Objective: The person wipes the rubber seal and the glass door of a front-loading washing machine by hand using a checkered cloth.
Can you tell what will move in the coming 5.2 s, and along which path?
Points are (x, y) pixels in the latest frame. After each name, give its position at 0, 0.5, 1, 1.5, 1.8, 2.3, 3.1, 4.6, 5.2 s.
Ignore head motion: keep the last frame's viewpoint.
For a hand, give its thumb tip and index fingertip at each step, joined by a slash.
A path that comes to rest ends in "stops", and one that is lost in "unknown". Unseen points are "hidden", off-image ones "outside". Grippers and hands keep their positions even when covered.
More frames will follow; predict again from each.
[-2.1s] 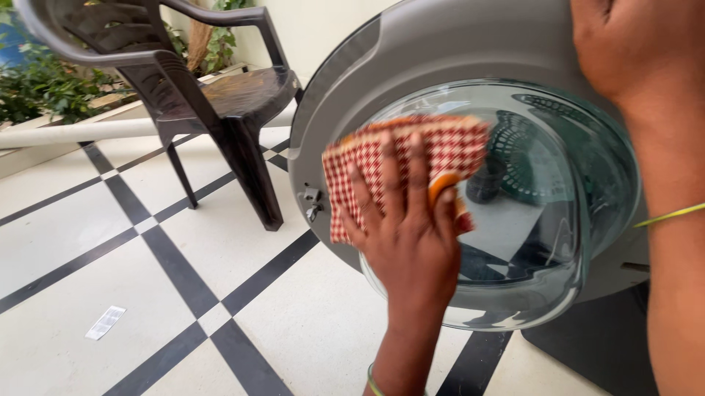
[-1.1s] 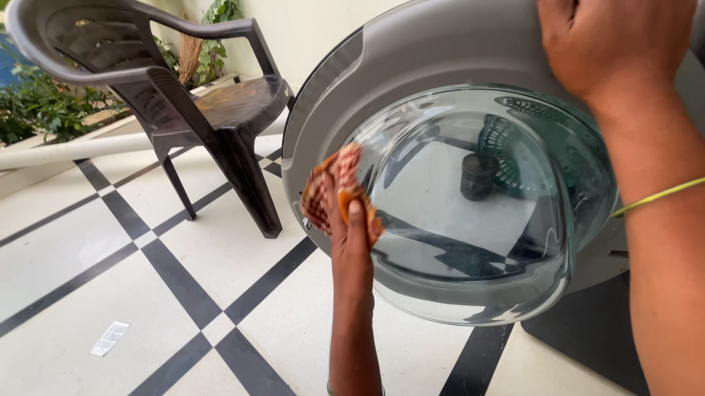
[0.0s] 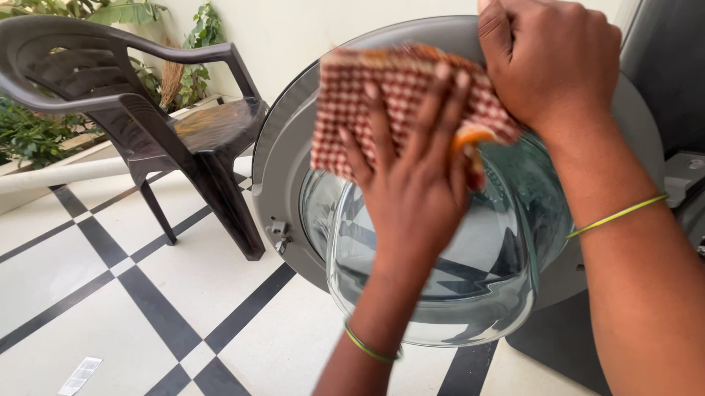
red and white checkered cloth: (402, 112) (292, 135) (261, 172) (296, 108) (320, 138) (460, 225) (401, 121) (365, 227) (516, 297)
left hand: (462, 143)/(455, 88) (329, 136)/(285, 101) (289, 168)/(252, 151) (343, 105)/(297, 63) (386, 157)/(338, 103) (527, 280)/(503, 217) (495, 155)/(465, 90) (434, 241)/(401, 197) (539, 322)/(581, 291)
right hand: (491, 7)/(504, 38) (490, 16)/(506, 45) (502, 13)/(515, 38) (522, 6)/(527, 36) (523, 7)/(526, 34) (526, 11)/(527, 32) (527, 15)/(529, 31) outside/(521, 20) outside/(532, 19)

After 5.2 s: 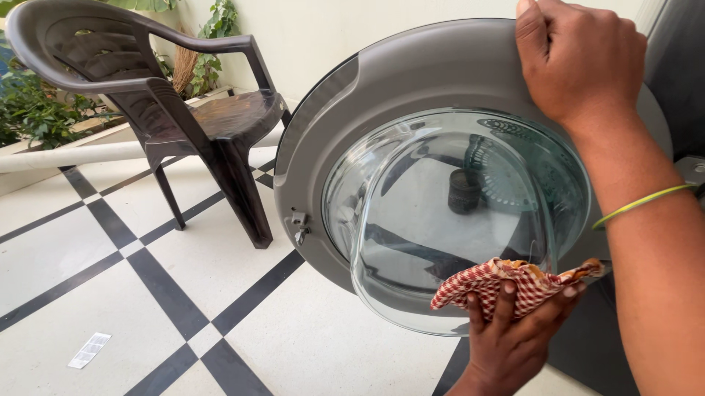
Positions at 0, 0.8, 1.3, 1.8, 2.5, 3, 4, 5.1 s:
red and white checkered cloth: (515, 288) (400, 286) (401, 237) (432, 161) (477, 234) (397, 161) (435, 139) (446, 192)
left hand: (536, 312)/(575, 283) (459, 314)/(442, 277) (467, 269)/(445, 227) (501, 218)/(481, 163) (550, 281)/(517, 221) (441, 181)/(432, 142) (488, 167)/(483, 125) (501, 220)/(493, 177)
right hand: (533, 10)/(535, 37) (519, 5)/(536, 46) (514, 23)/(527, 56) (519, 32)/(529, 61) (524, 24)/(532, 54) (521, 25)/(534, 60) (526, 24)/(538, 57) (531, 30)/(545, 56)

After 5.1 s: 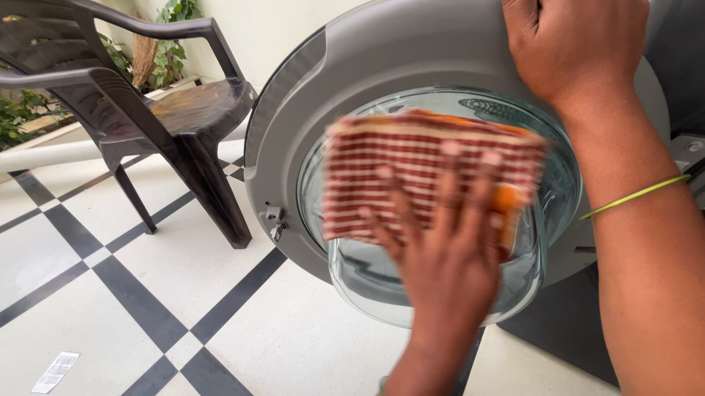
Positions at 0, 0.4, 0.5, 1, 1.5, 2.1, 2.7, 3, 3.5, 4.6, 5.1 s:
red and white checkered cloth: (432, 181) (499, 222) (486, 222) (350, 197) (477, 221) (409, 141) (456, 220) (426, 140) (336, 150) (357, 125) (472, 61)
left hand: (494, 211)/(483, 162) (556, 282)/(566, 244) (544, 280)/(544, 235) (387, 218)/(367, 180) (538, 259)/(530, 211) (478, 172)/(459, 125) (528, 250)/(507, 195) (499, 176)/(482, 123) (405, 168)/(371, 120) (380, 203)/(361, 180) (369, 204)/(345, 175)
right hand: outside/(538, 22) outside/(538, 24) outside/(537, 23) outside/(538, 29) outside/(542, 31) outside/(544, 27) outside/(545, 26) outside/(546, 23) (550, 2)/(558, 31) (359, 168)/(347, 135) (469, 102)/(477, 27)

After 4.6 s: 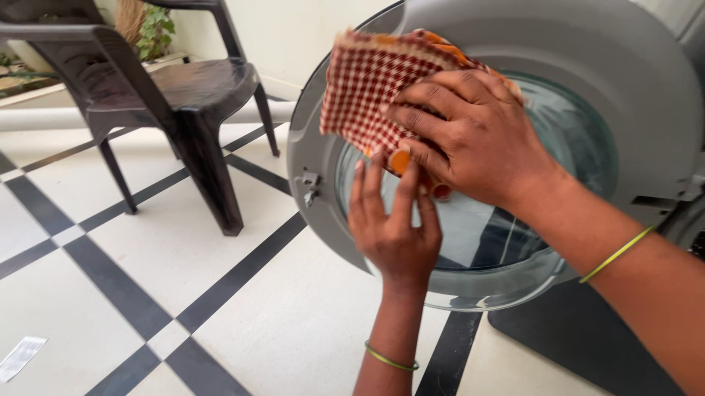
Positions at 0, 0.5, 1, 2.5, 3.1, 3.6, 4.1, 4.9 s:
red and white checkered cloth: (408, 101) (535, 47) (667, 94) (555, 132) (528, 140) (572, 211) (545, 278) (461, 150)
left hand: (419, 182)/(404, 158) (409, 182)/(389, 151) (404, 181)/(386, 151) (411, 183)/(393, 151) (400, 187)/(391, 152) (399, 187)/(391, 150) (402, 190)/(393, 154) (353, 197)/(350, 160)
right hand: (404, 145)/(395, 111) (522, 89)/(550, 11) (608, 124)/(703, 75) (483, 135)/(529, 68) (462, 150)/(479, 88) (540, 235)/(581, 195) (503, 290)/(547, 262) (407, 163)/(424, 105)

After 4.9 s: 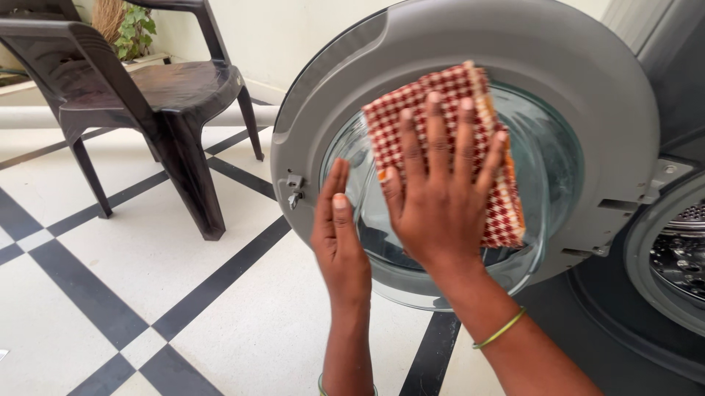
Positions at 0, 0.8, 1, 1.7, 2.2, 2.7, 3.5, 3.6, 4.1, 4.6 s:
red and white checkered cloth: (443, 156) (405, 260) (437, 275) (457, 200) (457, 135) (546, 181) (537, 261) (553, 238) (464, 150) (339, 212)
left hand: (339, 199)/(337, 164) (348, 203)/(336, 167) (365, 205)/(352, 170) (386, 208)/(364, 173) (390, 212)/(365, 179) (379, 217)/(353, 187) (377, 222)/(347, 191) (378, 222)/(349, 192) (375, 228)/(353, 195) (214, 252)/(196, 218)
right hand: (392, 168)/(409, 113) (354, 282)/(353, 251) (386, 297)/(385, 268) (398, 217)/(407, 171) (399, 175)/(389, 132) (517, 198)/(541, 148) (548, 260)/(556, 227) (549, 238)/(568, 201) (395, 164)/(427, 107) (302, 239)/(300, 196)

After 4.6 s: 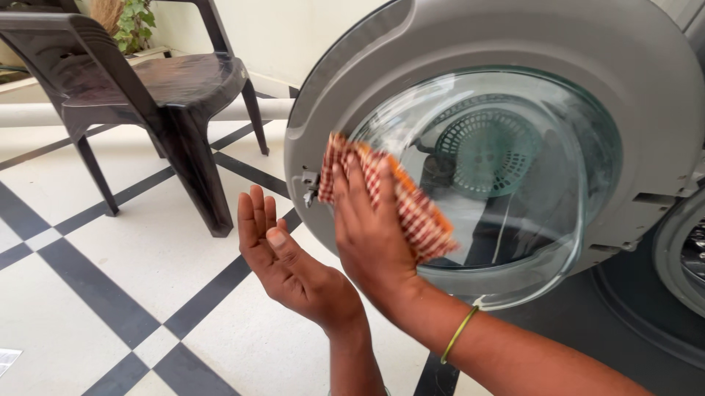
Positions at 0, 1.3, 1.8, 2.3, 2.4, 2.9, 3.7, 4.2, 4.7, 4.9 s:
red and white checkered cloth: (383, 198) (495, 178) (440, 96) (588, 53) (610, 60) (681, 141) (495, 51) (450, 72) (381, 95) (365, 104)
left hand: (274, 235)/(251, 201) (363, 220)/(344, 190) (426, 210)/(388, 179) (431, 220)/(393, 186) (431, 221)/(393, 186) (426, 223)/(388, 190) (429, 221)/(390, 190) (414, 218)/(394, 191) (390, 217)/(375, 193) (381, 217)/(369, 198)
right hand: (345, 225)/(343, 182) (447, 234)/(433, 190) (390, 143)/(383, 114) (528, 60)/outside (549, 65)/(573, 3) (637, 146)/(699, 100) (430, 71)/(442, 15) (392, 91)/(397, 61) (332, 115)/(335, 106) (320, 130)/(321, 123)

